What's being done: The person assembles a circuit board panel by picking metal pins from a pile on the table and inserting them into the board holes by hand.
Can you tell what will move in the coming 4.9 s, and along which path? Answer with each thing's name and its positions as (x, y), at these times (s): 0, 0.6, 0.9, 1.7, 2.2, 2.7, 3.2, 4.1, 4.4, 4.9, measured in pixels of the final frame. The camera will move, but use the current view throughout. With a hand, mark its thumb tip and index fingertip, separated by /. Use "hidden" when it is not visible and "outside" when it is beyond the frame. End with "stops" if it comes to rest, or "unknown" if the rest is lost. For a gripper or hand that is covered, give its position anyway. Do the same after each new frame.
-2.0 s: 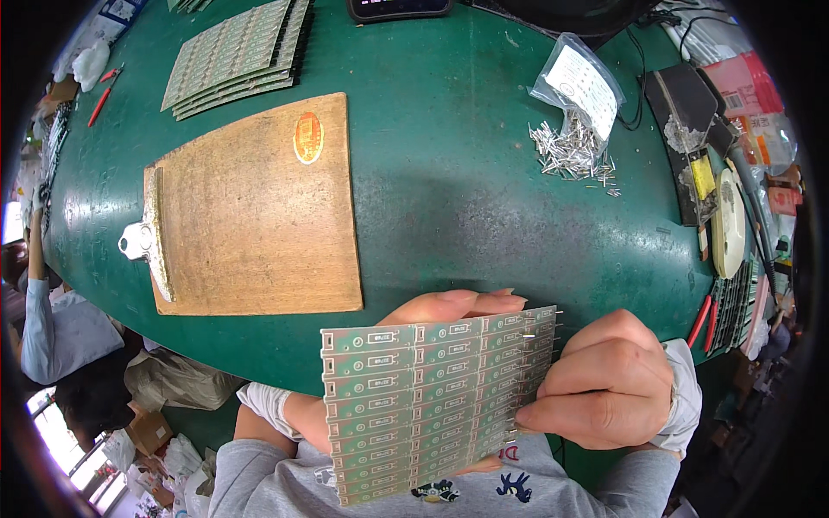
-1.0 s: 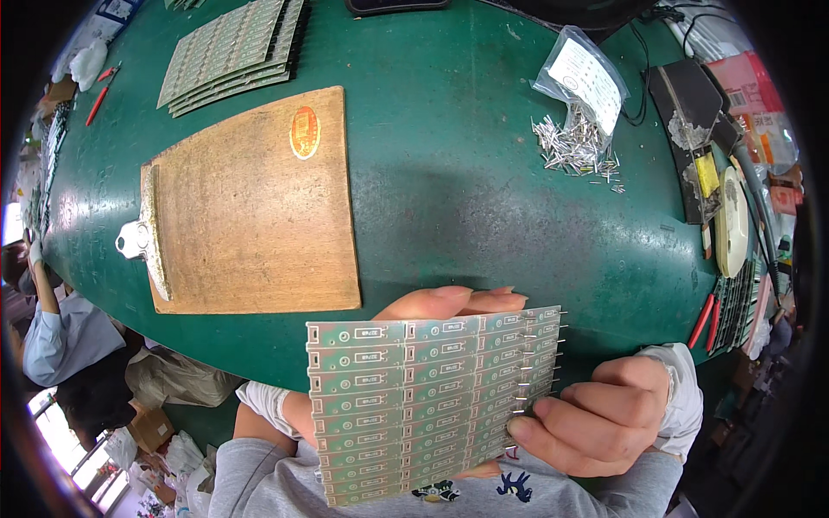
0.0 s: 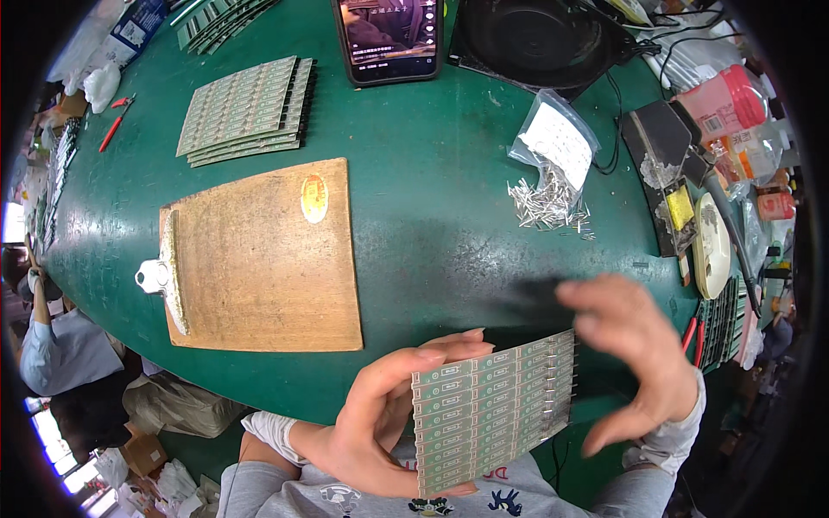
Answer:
left hand: (467, 492)/(440, 352) (471, 485)/(448, 358) (469, 485)/(456, 357) (469, 490)/(433, 364) (475, 492)/(419, 368) (496, 501)/(449, 364) (472, 493)/(439, 355) (488, 497)/(455, 354) (480, 494)/(415, 356) (483, 495)/(415, 357)
right hand: (573, 449)/(573, 325) (598, 264)/(593, 238) (596, 270)/(593, 243) (531, 372)/(537, 353) (530, 377)/(535, 354) (548, 381)/(532, 362) (561, 284)/(542, 253) (542, 385)/(545, 361) (532, 384)/(535, 363) (547, 384)/(535, 363)

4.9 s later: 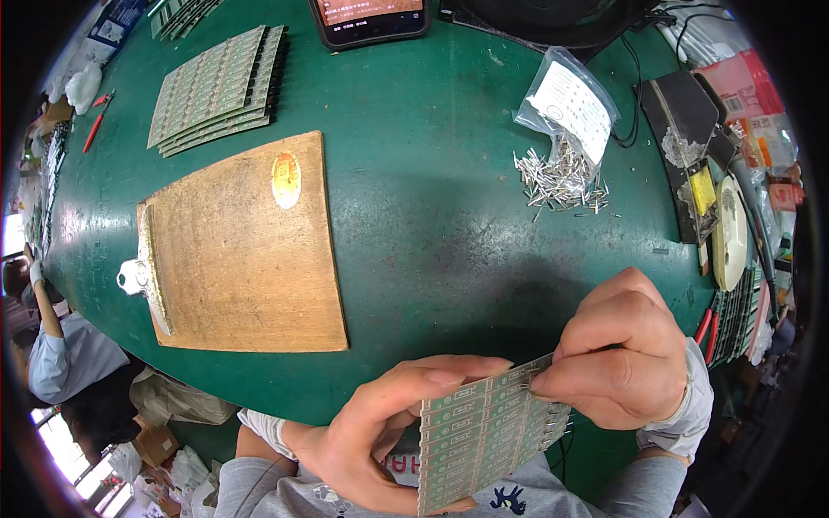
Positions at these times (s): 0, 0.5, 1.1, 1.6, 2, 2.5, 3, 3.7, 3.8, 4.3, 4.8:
green circuit board panel: (494, 430) (491, 427) (502, 422) (499, 422) (494, 425) (491, 424) (490, 423) (493, 421) (493, 418) (502, 416) (502, 400)
small metal pin: hidden hidden hidden (564, 334) (531, 396) (528, 395) (527, 395) hidden hidden hidden hidden
left hand: (481, 504)/(404, 363) (480, 507)/(403, 358) (468, 502)/(436, 362) (478, 502)/(438, 356) (483, 507)/(448, 362) (476, 498)/(403, 357) (482, 505)/(419, 369) (472, 507)/(447, 358) (464, 500)/(436, 353) (456, 487)/(439, 354) (460, 470)/(430, 324)
right hand: (556, 389)/(544, 370) (563, 398)/(542, 387) (575, 266)/(559, 233) (580, 360)/(578, 336) (536, 403)/(543, 378) (536, 398)/(543, 378) (543, 393)/(538, 380) (562, 395)/(538, 390) (567, 390)/(540, 384) (623, 250)/(626, 238) (618, 243)/(620, 225)

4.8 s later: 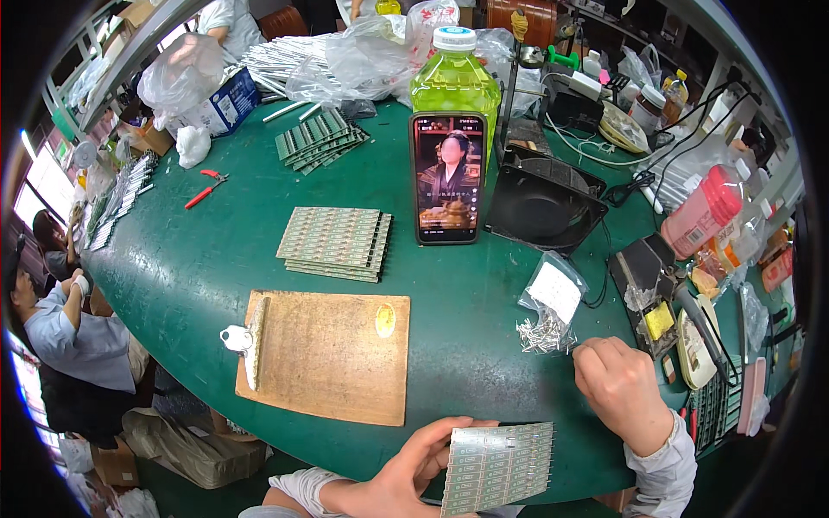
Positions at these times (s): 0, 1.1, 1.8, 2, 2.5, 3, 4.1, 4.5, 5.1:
left hand: outside/(458, 415) outside/(459, 418) outside/(460, 417) outside/(463, 421) outside/(463, 418) outside/(465, 416) outside/(462, 418) outside/(462, 419) outside/(437, 417)
right hand: (586, 373)/(585, 360) (522, 458)/(518, 445) (528, 466)/(517, 456) (527, 466)/(517, 459) (563, 404)/(552, 382) (573, 381)/(564, 368) (516, 472)/(516, 454) (525, 473)/(519, 461) (537, 473)/(515, 471)

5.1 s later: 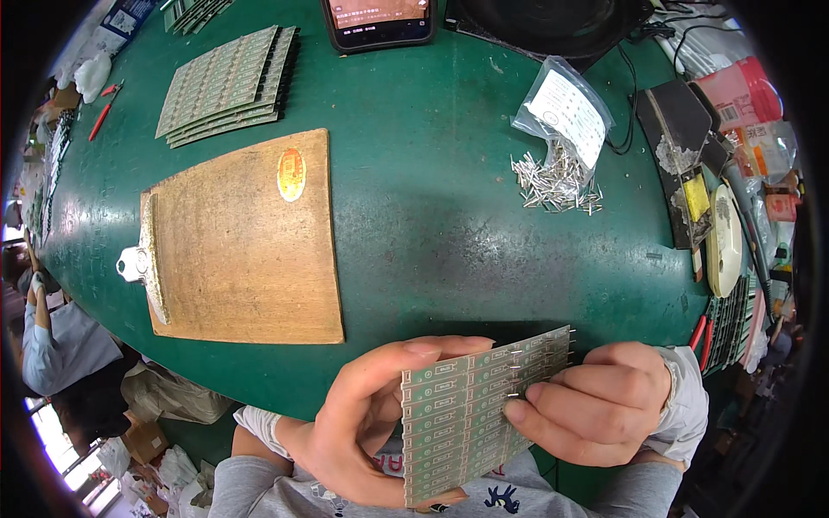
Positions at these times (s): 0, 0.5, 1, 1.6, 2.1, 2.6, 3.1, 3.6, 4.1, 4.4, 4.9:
left hand: (462, 492)/(385, 330) (461, 484)/(444, 335) (459, 488)/(433, 337) unknown
right hand: (547, 400)/(519, 407) (606, 231)/(599, 207) (567, 375)/(563, 342) (534, 413)/(522, 399) (543, 425)/(526, 414) (563, 392)/(545, 373) (612, 245)/(609, 217) (549, 428)/(535, 413) (542, 424)/(526, 407) (545, 427)/(527, 415) (539, 418)/(514, 421)

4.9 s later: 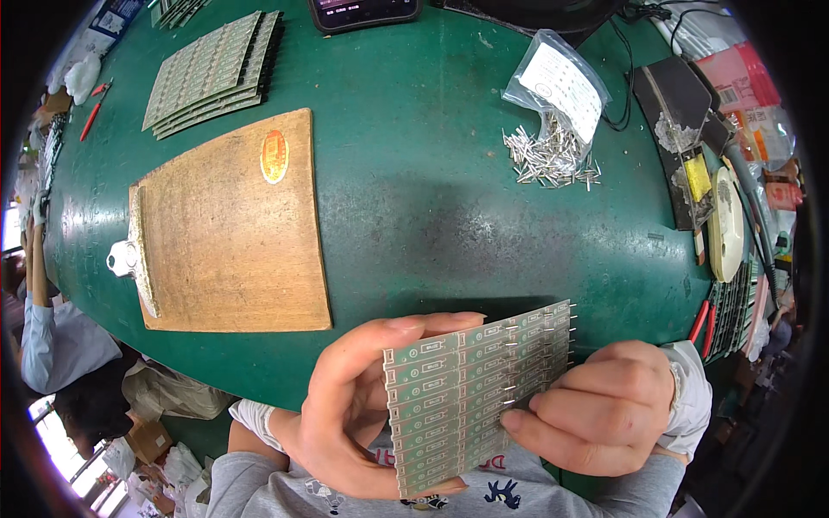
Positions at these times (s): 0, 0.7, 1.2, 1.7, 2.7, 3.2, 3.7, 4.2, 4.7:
small metal pin: hidden hidden hidden (598, 184) (537, 404) (512, 430) (510, 430) (499, 434) hidden
left hand: (461, 487)/(403, 318) (457, 487)/(407, 320) (454, 487)/(427, 328) (459, 484)/(434, 325) (458, 486)/(407, 318) (457, 492)/(418, 315) (475, 490)/(406, 302) (490, 495)/(401, 311) (457, 480)/(398, 316)
right hand: (542, 409)/(516, 414) (610, 224)/(600, 193) (617, 216)/(619, 198) (618, 202)/(620, 182) (563, 411)/(548, 396) (535, 419)/(521, 417) (533, 418)/(518, 416) (538, 431)/(512, 426) (606, 242)/(604, 222)

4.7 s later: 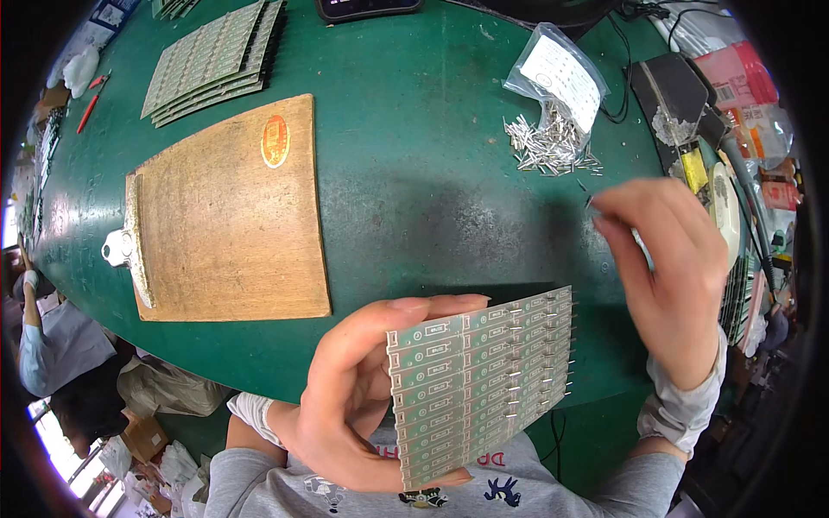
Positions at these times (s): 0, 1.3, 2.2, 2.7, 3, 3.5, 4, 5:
small metal pin: hidden (588, 205) (588, 205) (578, 274) (566, 323) (536, 408) (506, 435) hidden
left hand: (460, 472)/(407, 295) (508, 469)/(426, 287) (464, 501)/(415, 279) (462, 468)/(417, 282) unknown
right hand: (608, 231)/(607, 210) (534, 418)/(523, 408) (543, 423)/(519, 422) (620, 236)/(612, 201) (616, 230)/(606, 203) (568, 425)/(559, 407) (547, 430)/(528, 420) (538, 432)/(515, 437)

